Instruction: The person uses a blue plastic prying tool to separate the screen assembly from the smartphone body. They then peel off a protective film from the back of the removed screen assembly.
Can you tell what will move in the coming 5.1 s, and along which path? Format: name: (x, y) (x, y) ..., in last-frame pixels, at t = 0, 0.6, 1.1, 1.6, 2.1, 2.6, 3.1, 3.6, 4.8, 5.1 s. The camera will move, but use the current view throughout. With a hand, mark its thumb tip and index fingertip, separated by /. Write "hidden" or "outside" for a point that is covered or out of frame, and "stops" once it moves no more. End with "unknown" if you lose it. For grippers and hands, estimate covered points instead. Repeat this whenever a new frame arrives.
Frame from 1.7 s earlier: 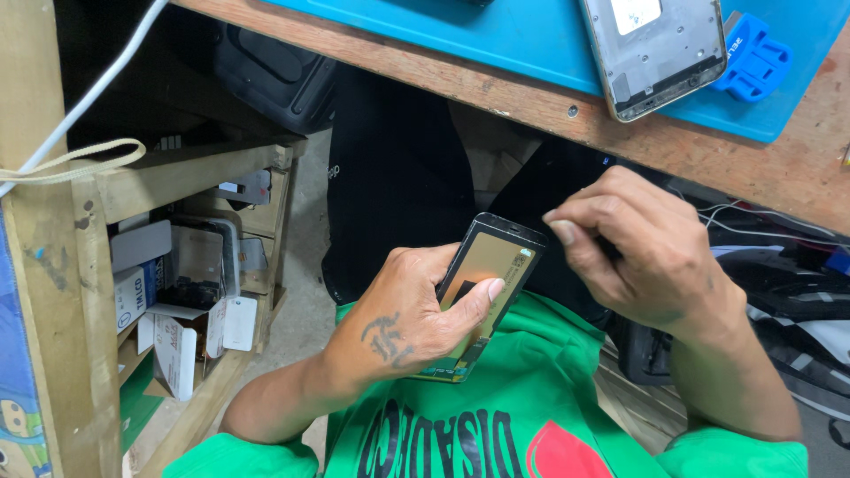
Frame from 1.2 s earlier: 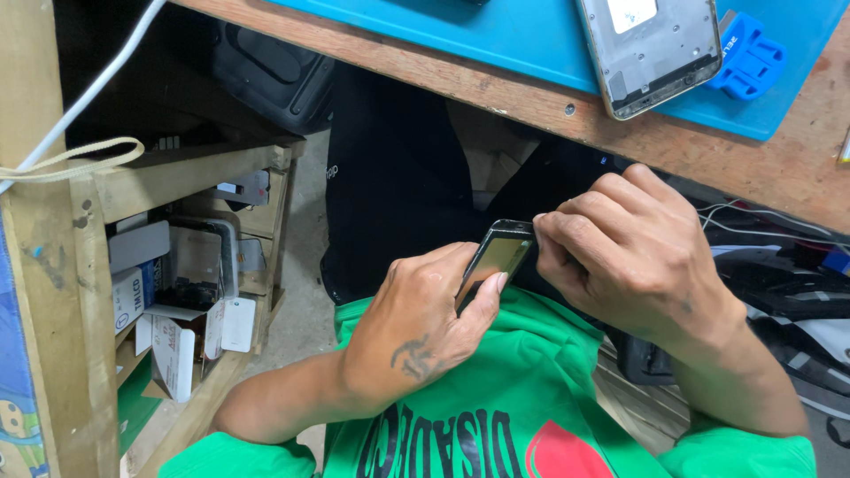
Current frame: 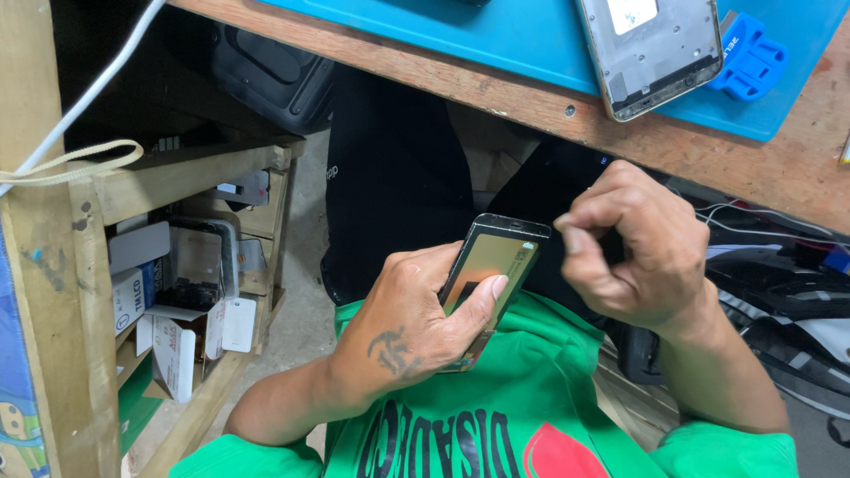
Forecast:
phone screen assembly with gold backing: (481, 292) (473, 300) (442, 255) (416, 255) (425, 274) (438, 279) (431, 269) (419, 267) (420, 261) (424, 260)
left hand: (503, 278)/(493, 302) (481, 277)/(502, 262) (352, 403)/(372, 216) (453, 253)/(446, 188) (465, 268)/(459, 199) (481, 268)/(476, 204) (468, 262)/(470, 202) (462, 258)/(461, 198) (464, 258)/(469, 201) (468, 259)/(473, 207)
right hand: (571, 216)/(577, 217) (549, 256)/(542, 244) (544, 241)/(535, 230) (537, 244)/(521, 243) (531, 240)/(532, 231) (531, 236)/(539, 235) (545, 256)/(548, 249) (533, 240)/(534, 231) (539, 240)/(543, 241) (544, 241)/(550, 240)

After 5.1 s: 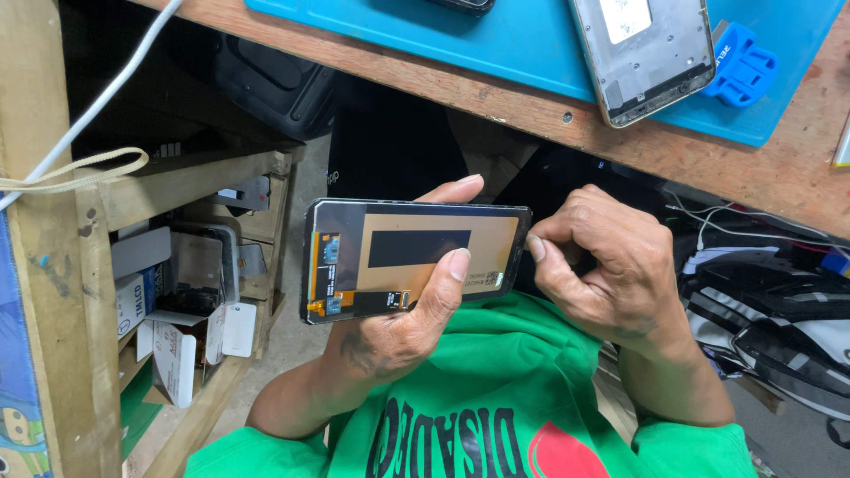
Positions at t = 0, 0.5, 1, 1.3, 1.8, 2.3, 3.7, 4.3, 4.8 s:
phone screen assembly with gold backing: (418, 258) (417, 241) (421, 253) (425, 261) (420, 249) (443, 276) (436, 93) (461, 11) (516, 39)
left hand: (461, 256)/(466, 205) (459, 250)/(472, 191) (463, 253)/(472, 204) (467, 260)/(474, 202) (465, 250)/(475, 196) (489, 263)/(488, 193) (491, 92)/(500, 0) outside (588, 19)/outside
right hand: (536, 240)/(543, 238) (552, 254)/(552, 249) (535, 238)/(539, 240) (540, 238)/(548, 240) (550, 238)/(552, 240) (543, 228)/(552, 230) (749, 93)/(710, 137) outside outside

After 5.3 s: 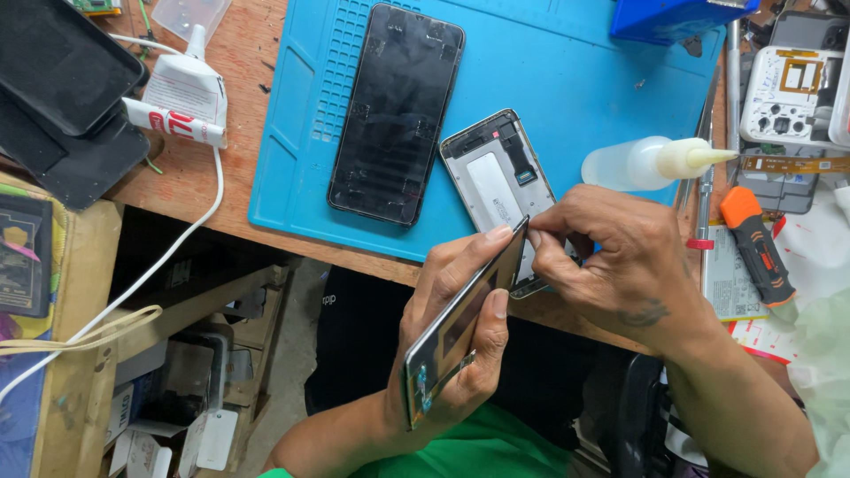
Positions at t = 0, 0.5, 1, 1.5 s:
phone screen assembly with gold backing: (465, 316) (461, 322) (391, 282) (361, 291)
left hand: (500, 298)/(496, 236) (493, 299)/(491, 244) (430, 272)/(412, 213) (389, 286)/(384, 224)
right hand: (536, 236)/(537, 228) (539, 239)/(540, 231) (560, 257)/(565, 265) (504, 269)/(497, 244)

